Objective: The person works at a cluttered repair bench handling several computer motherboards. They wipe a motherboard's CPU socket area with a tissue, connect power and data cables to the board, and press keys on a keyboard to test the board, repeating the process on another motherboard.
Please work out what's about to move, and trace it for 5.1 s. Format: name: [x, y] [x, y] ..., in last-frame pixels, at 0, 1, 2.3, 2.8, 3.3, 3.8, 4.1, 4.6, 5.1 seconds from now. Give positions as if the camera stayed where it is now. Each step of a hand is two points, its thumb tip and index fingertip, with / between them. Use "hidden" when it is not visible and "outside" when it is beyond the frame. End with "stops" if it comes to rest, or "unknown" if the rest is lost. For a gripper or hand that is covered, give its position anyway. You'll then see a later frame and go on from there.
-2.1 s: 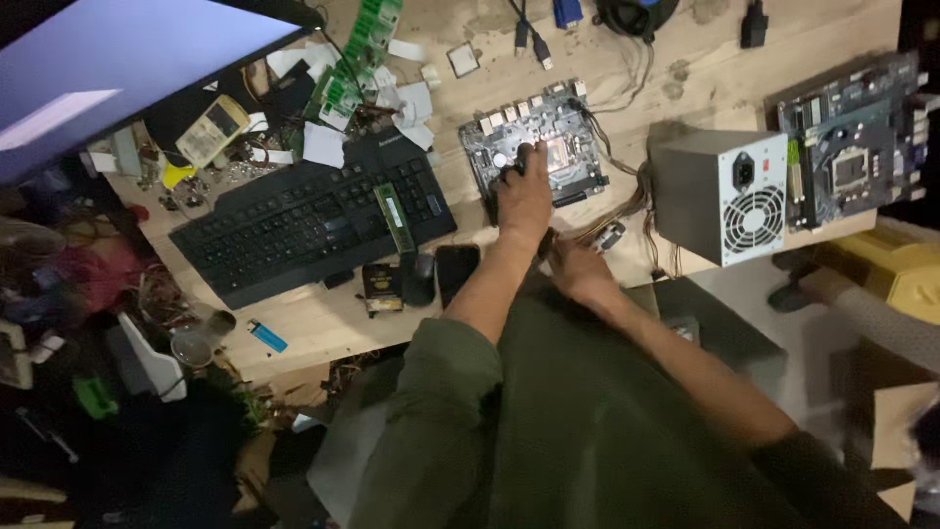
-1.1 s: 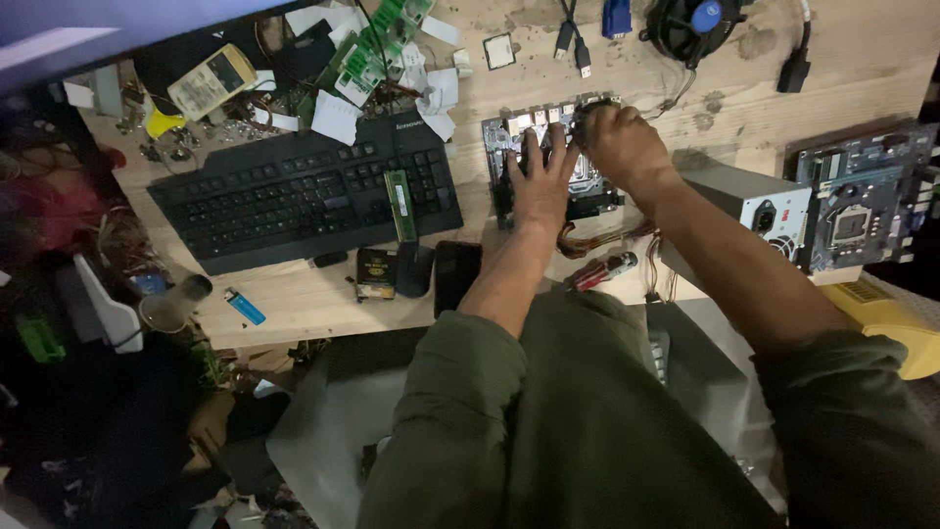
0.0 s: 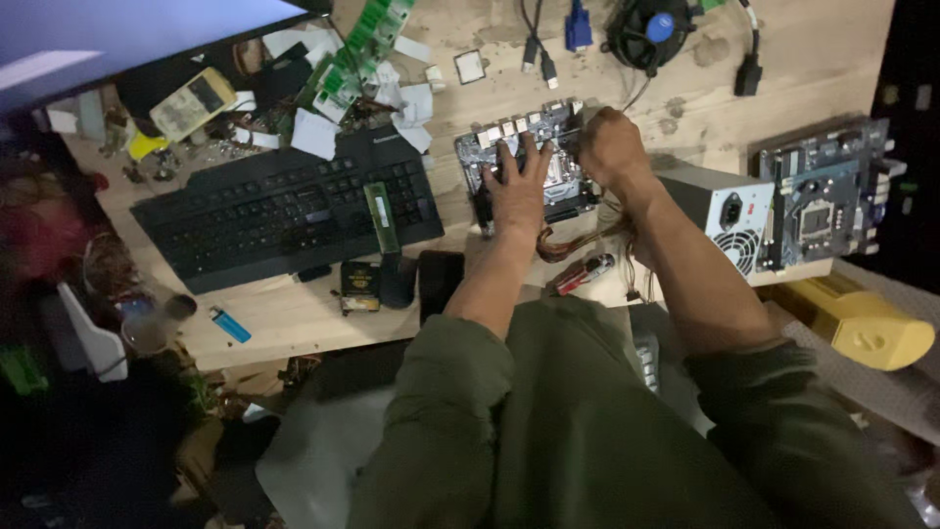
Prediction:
small grey and white motherboard: [526, 168] [525, 180] [631, 390] [509, 347] [471, 320] [462, 294] [448, 290] [425, 294] [421, 301]
square CPU chip: [544, 185] [544, 185] [544, 185] [544, 185] [485, 271] [468, 257] [457, 246] [484, 47] [463, 36]
thin CPU power cable: [590, 135] [585, 172] stops
left hand: [534, 190]/[552, 129] [501, 169]/[494, 139] [586, 421]/[611, 372] [487, 384]/[482, 383] [451, 345]/[459, 328] [443, 310]/[449, 298] [429, 311]/[442, 295] [399, 330]/[408, 301] [371, 380]/[385, 341]
right hand: [561, 136]/[575, 138] [617, 307]/[622, 282] [672, 380]/[735, 350] [590, 320]/[579, 253] [470, 314]/[464, 277] [457, 294]/[451, 259] [451, 284]/[454, 254] [457, 59]/[463, 47] [455, 131]/[454, 117]

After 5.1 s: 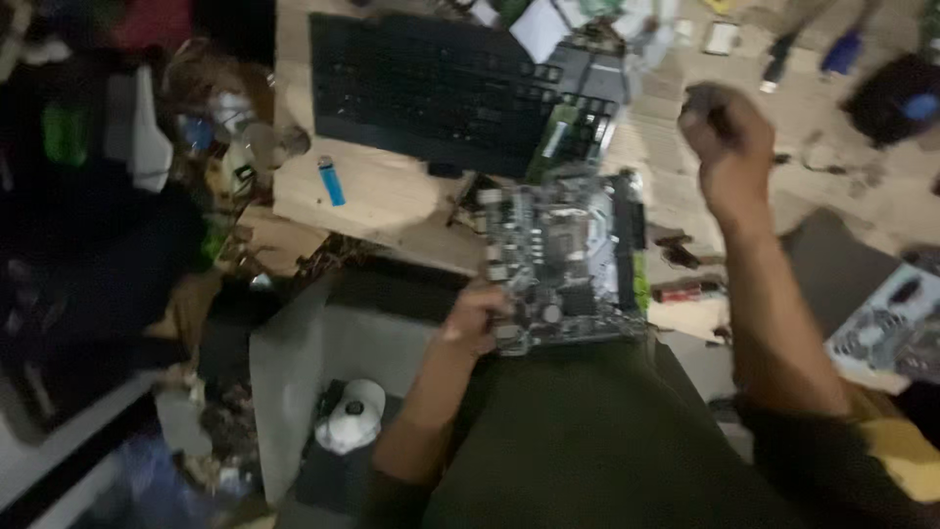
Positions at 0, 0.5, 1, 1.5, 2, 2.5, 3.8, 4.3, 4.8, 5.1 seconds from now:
small grey and white motherboard: [566, 262] [450, 278] [503, 271] [721, 366] [820, 426] [849, 434] [817, 446] [829, 457] [801, 443] [786, 425]
square CPU chip: [725, 33] [707, 21] stops
white paper tissue piece: [654, 41] [643, 66] [708, 137] [848, 472] outside outside outside outside stops
left hand: [475, 313]/[514, 282] [404, 335]/[406, 335] [449, 311]/[440, 309] [617, 378]/[673, 353] [723, 432]/[779, 409] [748, 439]/[811, 418] [725, 444]/[790, 409] [725, 447]/[791, 412] [717, 437]/[777, 405] [699, 416]/[744, 390]
right hand: [688, 115]/[692, 102] [622, 102]/[640, 81] [713, 153]/[701, 137] [851, 455]/[880, 437] outside outside [869, 515]/[929, 517] [843, 493]/[936, 486] outside [856, 493]/[863, 488]

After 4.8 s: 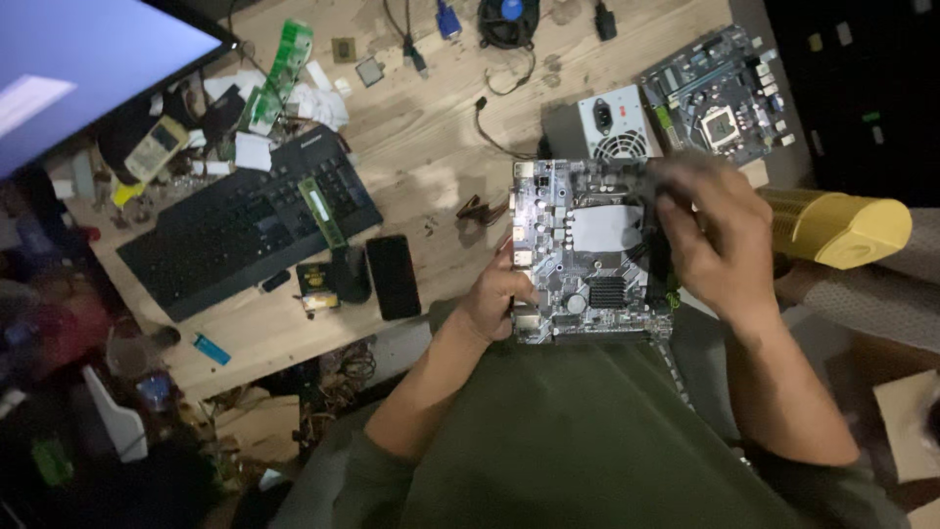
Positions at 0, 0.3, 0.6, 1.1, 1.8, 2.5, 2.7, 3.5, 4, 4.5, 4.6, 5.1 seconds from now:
small grey and white motherboard: [593, 250] [592, 247] [595, 259] [592, 267] [588, 276] [577, 282] [570, 288] [561, 211] outside outside stops
dark motherboard with blue slot: [715, 103] [715, 103] [715, 103] [715, 103] [715, 103] [715, 103] [715, 103] [715, 103] [715, 103] [710, 113] [700, 118] [738, 82]
left hand: [530, 295]/[559, 236] [526, 292]/[546, 247] [536, 296]/[557, 250] [549, 299]/[563, 251] [553, 299]/[567, 269] [544, 312]/[555, 278] [540, 319]/[551, 278] [518, 237]/[533, 213] outside outside [606, 39]/[593, 17] [445, 263]/[442, 246]
right hand: [663, 204]/[654, 170] [640, 252]/[622, 242] [645, 239]/[650, 208] [610, 277]/[679, 187] [602, 284]/[646, 206] [613, 304]/[606, 278] [606, 298]/[614, 267] [695, 311]/[728, 282] [775, 308]/[774, 293] [744, 109]/[768, 90] [731, 106]/[747, 100] [745, 119]/[749, 110]

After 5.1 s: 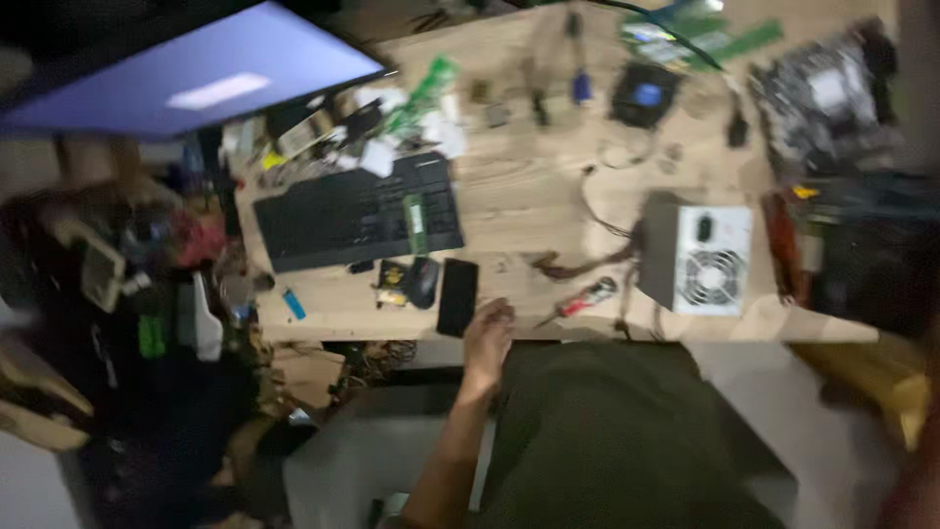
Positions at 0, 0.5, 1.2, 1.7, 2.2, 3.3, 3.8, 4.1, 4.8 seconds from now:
dark motherboard with blue slot: [867, 250] [528, 324] [373, 305] [374, 308] [429, 229] [486, 233] [447, 223] [446, 231] [435, 246]
white paper tissue piece: [448, 141] [448, 141] [448, 141] [432, 138] [598, 292] hidden hidden hidden hidden
left hand: [502, 319]/[505, 300] [477, 388]/[501, 348] [380, 361]/[361, 348] [388, 364]/[380, 353] [423, 304]/[423, 285] [478, 319]/[494, 316] [440, 295]/[447, 290] [443, 309]/[446, 302] [427, 312]/[430, 296]
right hand: [863, 288]/[873, 276] [616, 311]/[639, 273] [475, 184]/[465, 151] [447, 146]/[438, 133] [622, 302]/[618, 275] [489, 359]/[483, 312] [537, 344]/[538, 341] [499, 344]/[495, 310] [531, 375]/[525, 342]

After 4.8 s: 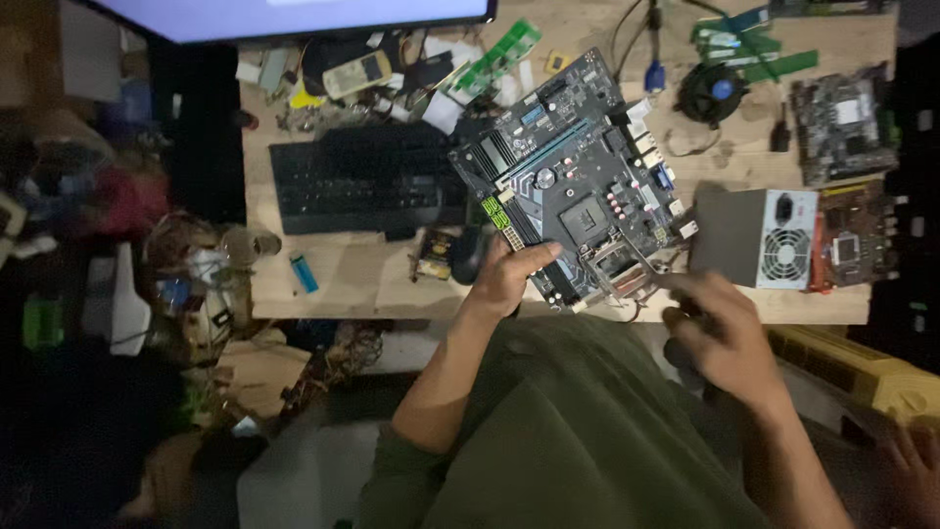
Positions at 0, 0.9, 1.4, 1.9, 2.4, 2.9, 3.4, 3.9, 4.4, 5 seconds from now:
dark motherboard with blue slot: [573, 184] [540, 268] [622, 253] [644, 249] [638, 252] [630, 242] [631, 256] [627, 252] [620, 249] [629, 269]
white paper tissue piece: hidden [701, 351] [705, 314] [668, 307] [638, 301] [626, 285] [622, 288] [620, 288] [627, 304] [651, 324]
left hand: [549, 254]/[556, 236] [519, 307]/[526, 280] [586, 310]/[598, 289] [612, 294]/[619, 278] [610, 301]/[614, 278] [599, 296]/[603, 280] [603, 307]/[606, 290] [597, 304]/[605, 288] [596, 302]/[600, 289] [606, 308]/[607, 291]
right hand: [680, 310]/[674, 278] [713, 343]/[719, 323] [731, 305]/[738, 290] [698, 293]/[691, 287] [662, 292]/[669, 282] [670, 384]/[662, 364] [649, 301]/[657, 283] [658, 297]/[665, 265] [652, 300]/[660, 297] [659, 298]/[655, 288]

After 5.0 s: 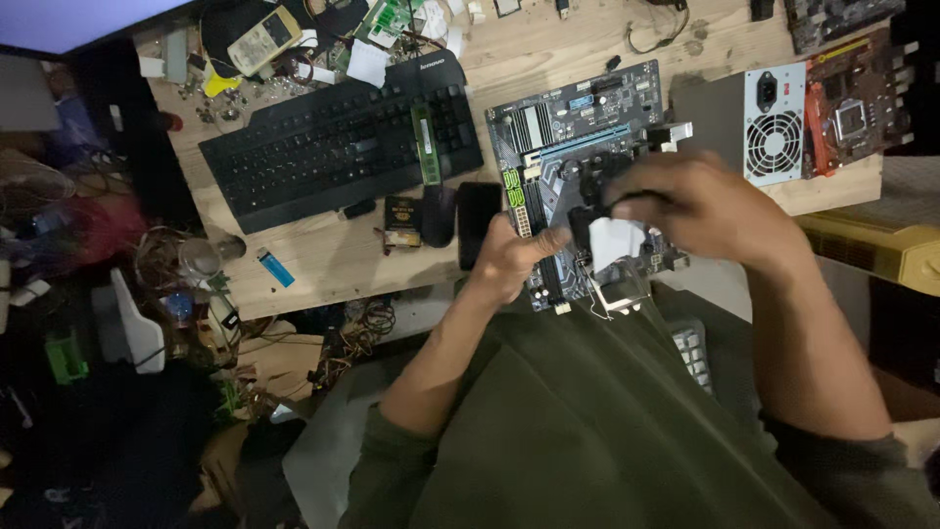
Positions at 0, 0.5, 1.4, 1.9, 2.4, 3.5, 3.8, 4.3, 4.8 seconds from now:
dark motherboard with blue slot: [586, 184] [583, 176] [579, 180] [573, 177] [577, 178] [561, 176] [575, 181] [568, 184] [560, 192]
white paper tissue piece: [615, 241] [589, 226] [573, 223] [587, 218] [586, 217] [571, 212] [572, 218] [569, 220] [571, 232]
left hand: [567, 233]/[568, 214] [568, 230]/[566, 214] [563, 229]/[562, 223] [564, 226]/[565, 215] [566, 223]/[563, 213] [553, 221]/[553, 221] [558, 224]/[561, 220] [550, 230]/[552, 221] [550, 233]/[552, 223]
right hand: [621, 209]/[616, 199] [590, 207]/[605, 186] [616, 241]/[609, 223] [605, 212]/[623, 216] [599, 215]/[620, 220] [620, 229]/[583, 201] [601, 216]/[585, 193] [609, 254]/[572, 212] [585, 316]/[566, 235]

